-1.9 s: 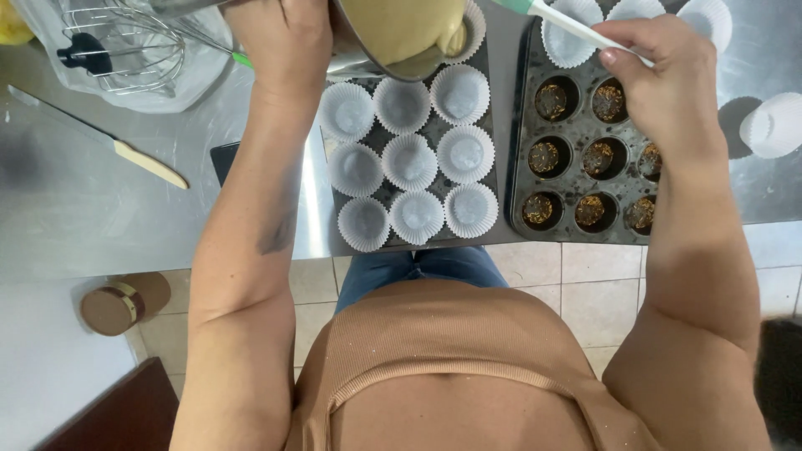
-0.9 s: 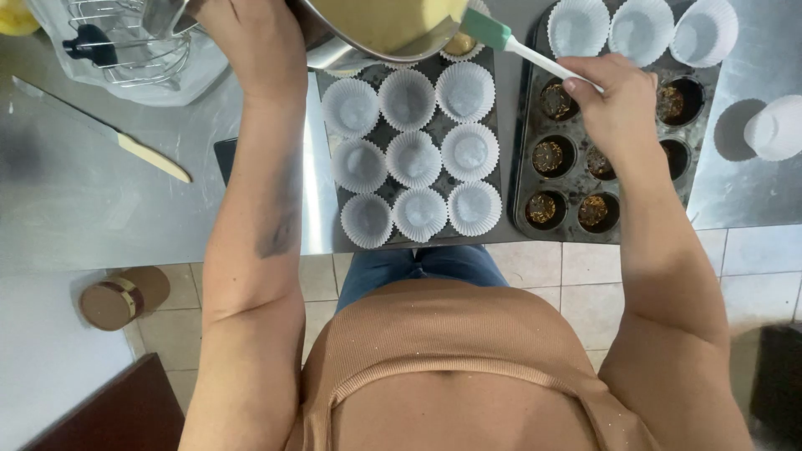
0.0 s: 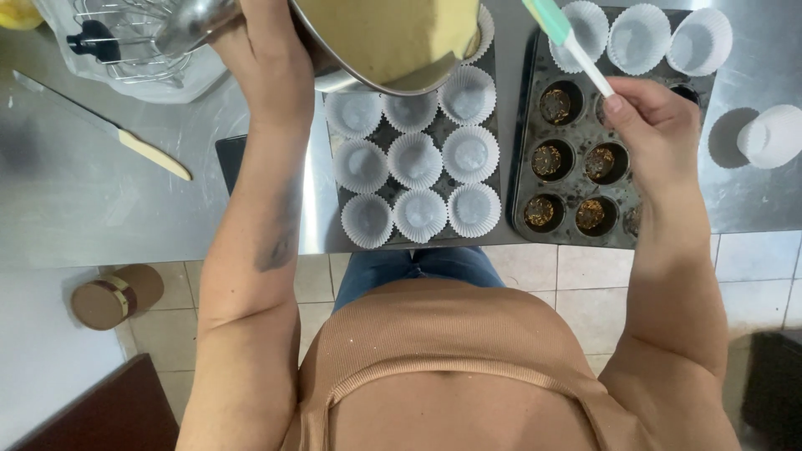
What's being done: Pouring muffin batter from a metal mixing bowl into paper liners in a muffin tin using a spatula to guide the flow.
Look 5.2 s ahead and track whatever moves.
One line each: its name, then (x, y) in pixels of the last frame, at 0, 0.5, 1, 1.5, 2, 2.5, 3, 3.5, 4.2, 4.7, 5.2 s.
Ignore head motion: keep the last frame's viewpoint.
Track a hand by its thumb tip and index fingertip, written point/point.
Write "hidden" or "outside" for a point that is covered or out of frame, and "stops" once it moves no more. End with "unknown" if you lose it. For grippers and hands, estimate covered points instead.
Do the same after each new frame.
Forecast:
metal mixing bowl with handle: (373, 33) (383, 62) (388, 56) (394, 52) (391, 53) (386, 52) (392, 54) (385, 52) (376, 52) (360, 57) (360, 64)
green silicone spatula with white handle: (571, 45) (537, 56) (531, 70) (529, 80) (543, 68) (542, 70) (556, 68) (550, 96) (537, 113) (527, 114) (540, 92)
left hand: outside/(281, 10) (381, 36)/outside (434, 58)/outside (427, 53)/outside (413, 47)/outside (404, 47)/outside (373, 39)/outside (299, 15)/outside (266, 10)/outside (249, 20)/outside (277, 35)/outside
right hand: (605, 103)/(605, 81) (596, 95)/(595, 72) (590, 102)/(585, 81) (589, 110)/(583, 91) (593, 105)/(593, 82) (596, 108)/(593, 87) (606, 108)/(602, 85) (594, 143)/(592, 116) (573, 146)/(571, 124) (575, 151)/(565, 144) (592, 137)/(583, 117)

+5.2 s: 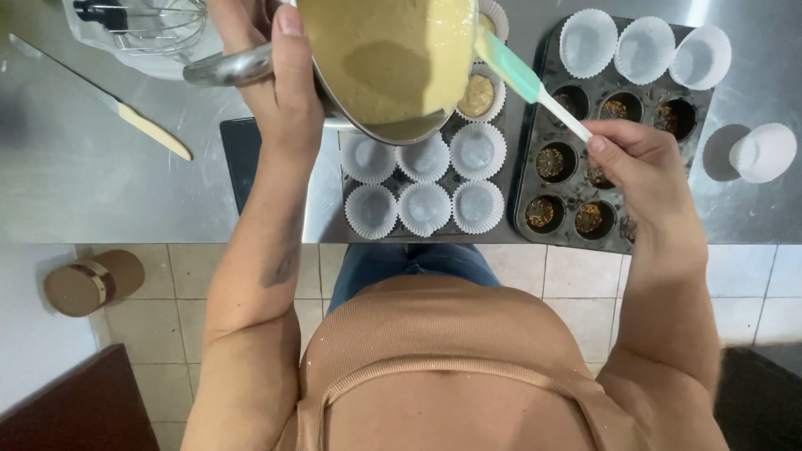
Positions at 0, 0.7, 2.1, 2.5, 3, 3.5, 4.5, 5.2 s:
metal mixing bowl with handle: (376, 56) (345, 60) (351, 58) (348, 61) (342, 60) (337, 59) (337, 63) (323, 63)
green silicone spatula with white handle: (544, 98) (493, 61) (512, 71) (516, 91) (518, 99) (502, 114) stops
left hand: (294, 20)/outside (381, 61)/outside (366, 66)/outside (328, 56)/outside (260, 32)/outside (230, 31)/outside (226, 40)/outside (211, 48)/outside
right hand: (592, 145)/(584, 125) (550, 97)/(541, 76) (565, 112)/(556, 90) (569, 129)/(561, 104) (565, 139)/(559, 116) (544, 144)/(537, 124) (547, 154)/(543, 141) (546, 151)/(541, 135)

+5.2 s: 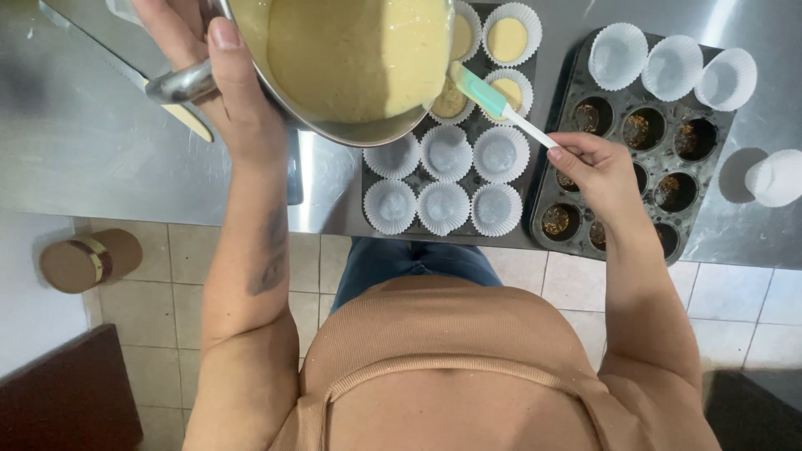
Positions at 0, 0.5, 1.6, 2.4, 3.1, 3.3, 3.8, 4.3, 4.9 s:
metal mixing bowl with handle: (341, 58) (314, 66) (300, 69) (306, 67) (301, 70) (303, 70) (305, 69) (305, 69) (294, 72)
green silicone spatula with white handle: (509, 114) (514, 101) (441, 42) (458, 58) (468, 68) (464, 70) (460, 82) (481, 101) (466, 111)
left hand: (229, 36)/outside (252, 62)/outside (329, 81)/outside (326, 80)/outside (307, 86)/outside (310, 86)/outside (303, 80)/outside (257, 72)/outside (232, 72)/(128, 1)
right hand: (553, 156)/(548, 140) (557, 150)/(560, 126) (515, 62)/(495, 47) (534, 81)/(516, 66) (531, 100)/(516, 78) (534, 99)/(519, 79) (536, 109)/(517, 91) (545, 130)/(528, 110) (522, 137)/(507, 115)

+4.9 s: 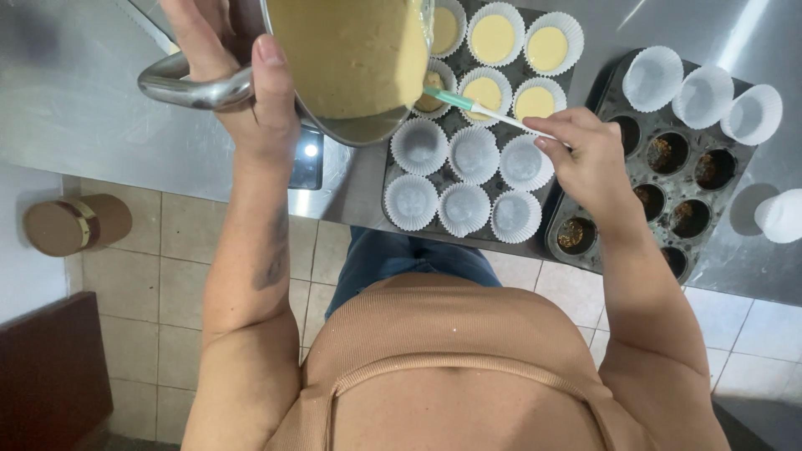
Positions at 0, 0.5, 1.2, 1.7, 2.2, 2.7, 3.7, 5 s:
metal mixing bowl with handle: (336, 56) (340, 53) (338, 49) (305, 53) (281, 42) (239, 31) (240, 57) (228, 56)
green silicone spatula with white handle: (489, 113) (497, 116) (501, 113) (482, 95) (458, 98) (431, 118) (433, 112) (408, 100)
left hand: (272, 50)/outside (276, 35)/outside (278, 27)/outside (215, 28)/outside (159, 18)/outside outside (226, 69)/outside (280, 98)/(189, 11)
right hand: (542, 143)/(530, 120) (540, 145)/(531, 122) (550, 142)/(540, 120) (539, 136)/(528, 116) (497, 143)/(496, 122) (470, 164)/(463, 156) (482, 159)/(480, 134) (467, 130)/(453, 110)

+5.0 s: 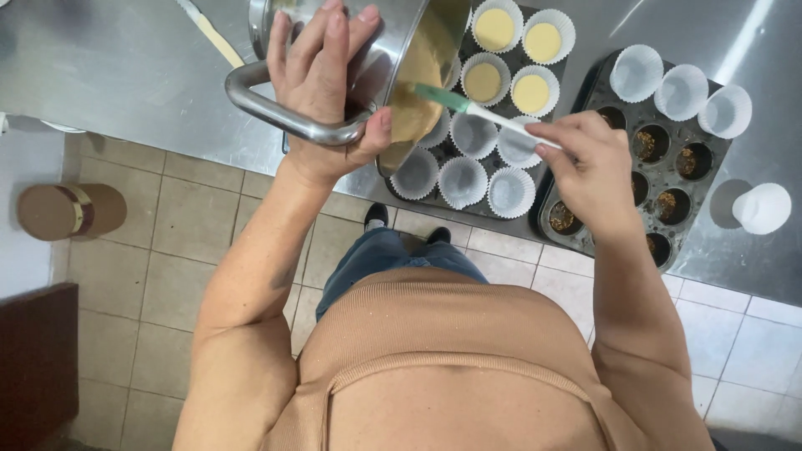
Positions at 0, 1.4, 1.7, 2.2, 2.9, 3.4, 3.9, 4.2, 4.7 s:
metal mixing bowl with handle: (363, 63) (355, 60) (357, 62) (356, 58) (344, 58) (347, 59) (387, 59) (428, 68) (433, 69)
green silicone spatula with white handle: (486, 115) (507, 111) (508, 113) (503, 132) (488, 144) (484, 138) (534, 130) (533, 135) (522, 142)
left hand: (396, 105)/(347, 19) (348, 88)/outside (353, 88)/outside (309, 64)/outside (263, 48)/outside (267, 45)/outside (324, 45)/outside (418, 76)/outside (476, 110)/(467, 32)
right hand: (540, 149)/(531, 128) (552, 155)/(545, 131) (549, 155)/(545, 131) (544, 171)/(541, 148) (528, 178)/(522, 158) (532, 178)/(521, 170) (579, 186)/(576, 162) (574, 182)/(576, 159) (563, 181)/(557, 159)

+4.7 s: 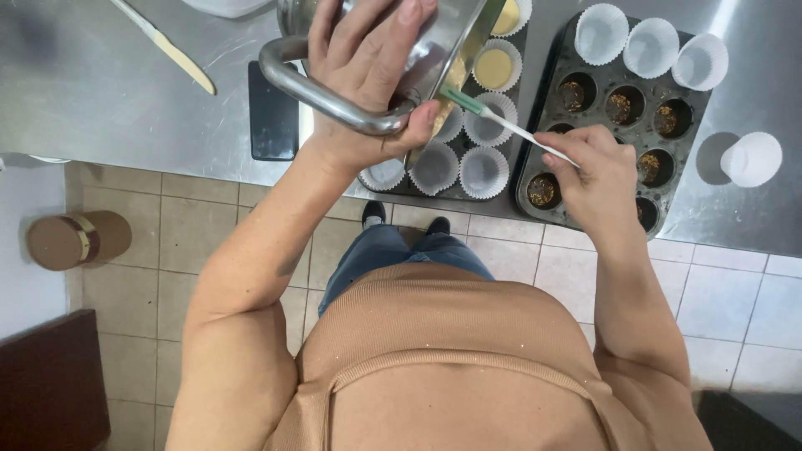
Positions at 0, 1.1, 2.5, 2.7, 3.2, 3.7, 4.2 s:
metal mixing bowl with handle: (395, 56) (389, 57) (387, 55) (380, 49) (355, 34) (381, 38) (417, 43)
green silicone spatula with white handle: (504, 123) (523, 112) (510, 121) (504, 130) (497, 132) (535, 127) (530, 132)
left hand: (446, 96)/(424, 15) (424, 92)/(385, 3) (318, 43)/outside (317, 33)/outside outside (315, 8)/outside (392, 24)/outside
right hand: (550, 160)/(541, 138) (566, 157)/(565, 135) (552, 172)/(549, 150) (549, 178)/(546, 157) (544, 178)/(537, 157) (576, 178)/(570, 160) (573, 185)/(570, 165)

